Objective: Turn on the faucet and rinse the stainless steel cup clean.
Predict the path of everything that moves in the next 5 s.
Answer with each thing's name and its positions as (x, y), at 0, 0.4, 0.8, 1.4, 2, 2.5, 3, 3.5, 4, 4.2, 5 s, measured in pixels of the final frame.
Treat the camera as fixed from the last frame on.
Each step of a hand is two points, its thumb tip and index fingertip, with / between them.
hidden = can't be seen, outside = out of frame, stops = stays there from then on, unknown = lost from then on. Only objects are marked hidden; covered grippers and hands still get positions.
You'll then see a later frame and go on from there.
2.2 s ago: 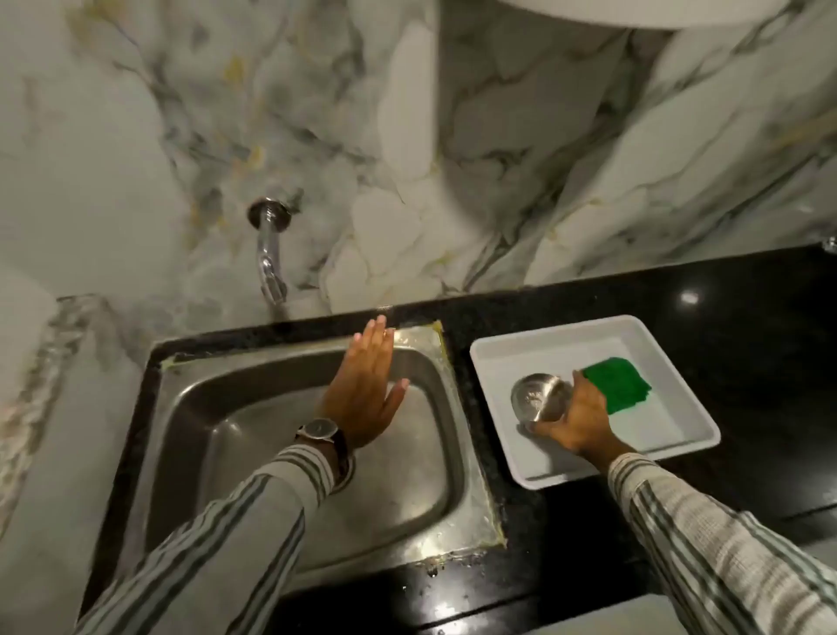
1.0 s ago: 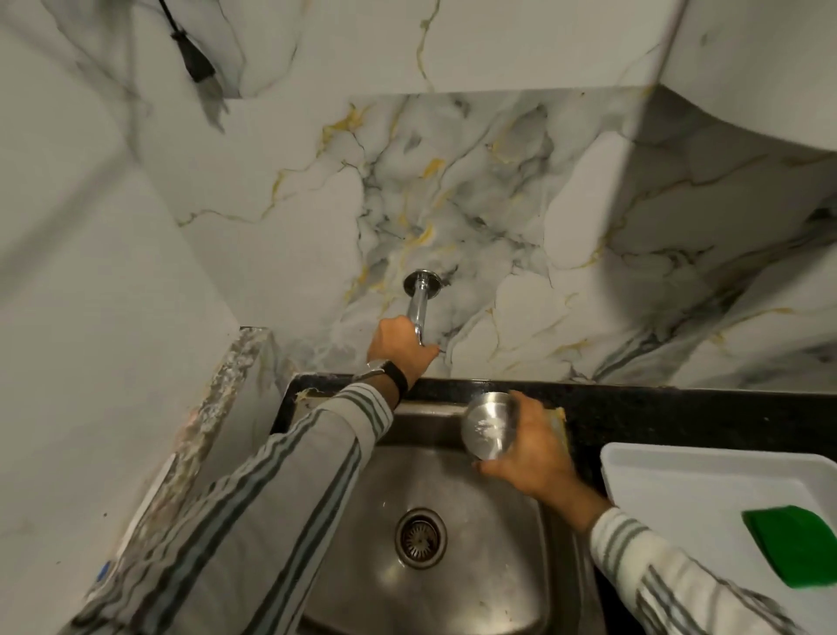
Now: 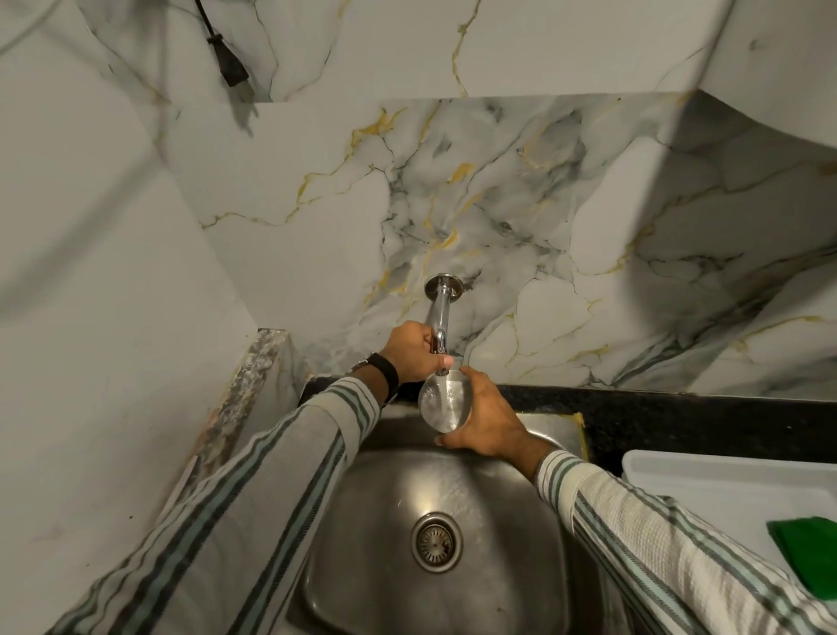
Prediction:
stainless steel cup: (446, 401) (436, 409) (440, 405) (440, 413) (452, 426) (465, 424) (470, 430) (477, 430) (459, 440) (456, 419) (502, 421)
left hand: (448, 365)/(433, 358) (449, 363)/(434, 360) (452, 362)/(434, 358) (455, 359)/(435, 350) (439, 415)/(415, 439) (448, 408)/(429, 432) (458, 357)/(436, 357) (454, 358)/(439, 357) (452, 357)/(438, 364) (449, 355)/(437, 369) (476, 422)/(476, 421)
right hand: (432, 446)/(464, 368) (424, 456)/(457, 366) (424, 452)/(458, 367) (422, 452)/(461, 370) (430, 476)/(472, 392) (500, 419)/(488, 433) (506, 435)/(498, 416) (507, 446)/(499, 438) (486, 439)/(481, 395) (501, 435)/(470, 390) (528, 414)/(517, 407)

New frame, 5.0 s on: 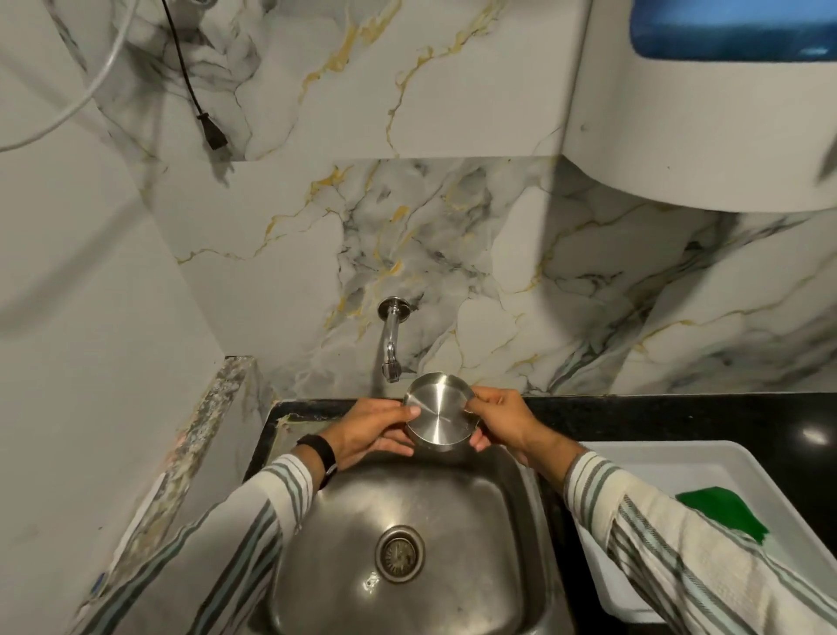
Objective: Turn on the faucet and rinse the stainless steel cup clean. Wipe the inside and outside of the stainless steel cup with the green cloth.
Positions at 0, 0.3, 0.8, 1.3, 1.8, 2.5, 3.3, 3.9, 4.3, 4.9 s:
stainless steel cup: (441, 411) (452, 404) (499, 425) (507, 432) (457, 420) (423, 427) (427, 423) (426, 427) (427, 416) (437, 402)
green cloth: (723, 512) (723, 512) (713, 511) (704, 475) (463, 423) (443, 422) (425, 446) (425, 448) (432, 430) (452, 435)
left hand: (418, 409)/(421, 413) (431, 410)/(433, 411) (478, 433)/(483, 437) (481, 436)/(489, 440) (440, 418)/(449, 425) (416, 414)/(425, 424) (407, 404)/(405, 432) (415, 398)/(397, 436) (414, 390)/(404, 413) (418, 399)/(412, 398)
right hand: (463, 404)/(454, 400) (564, 433)/(559, 432) (707, 528)/(747, 517) (690, 482)/(703, 488) (484, 432)/(458, 393) (453, 421)/(448, 402) (438, 460)/(410, 424) (422, 457)/(405, 437) (450, 449)/(444, 426) (468, 456)/(441, 430)

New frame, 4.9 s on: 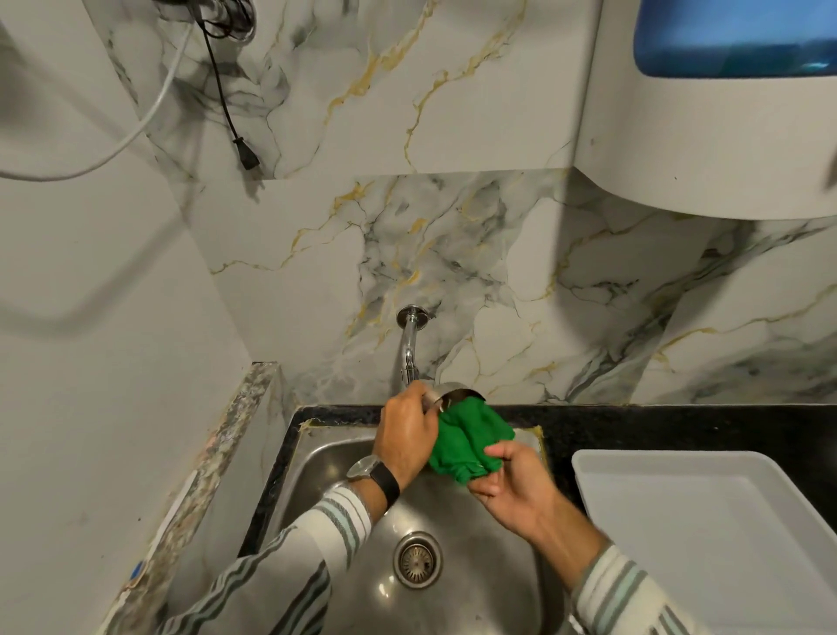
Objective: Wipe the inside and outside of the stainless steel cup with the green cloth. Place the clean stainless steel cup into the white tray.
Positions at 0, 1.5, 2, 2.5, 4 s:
stainless steel cup: (454, 406) (484, 406) (458, 375) (466, 388) (618, 481)
green cloth: (468, 439) (500, 369) (514, 414) (527, 456) (807, 548)
left hand: (435, 402)/(430, 401) (452, 381)/(454, 379) (435, 386)/(452, 415) (449, 399)/(443, 405) (614, 478)/(600, 490)
right hand: (484, 458)/(457, 433) (503, 400)/(509, 350) (472, 412)/(480, 400) (541, 463)/(508, 447) (679, 469)/(675, 491)

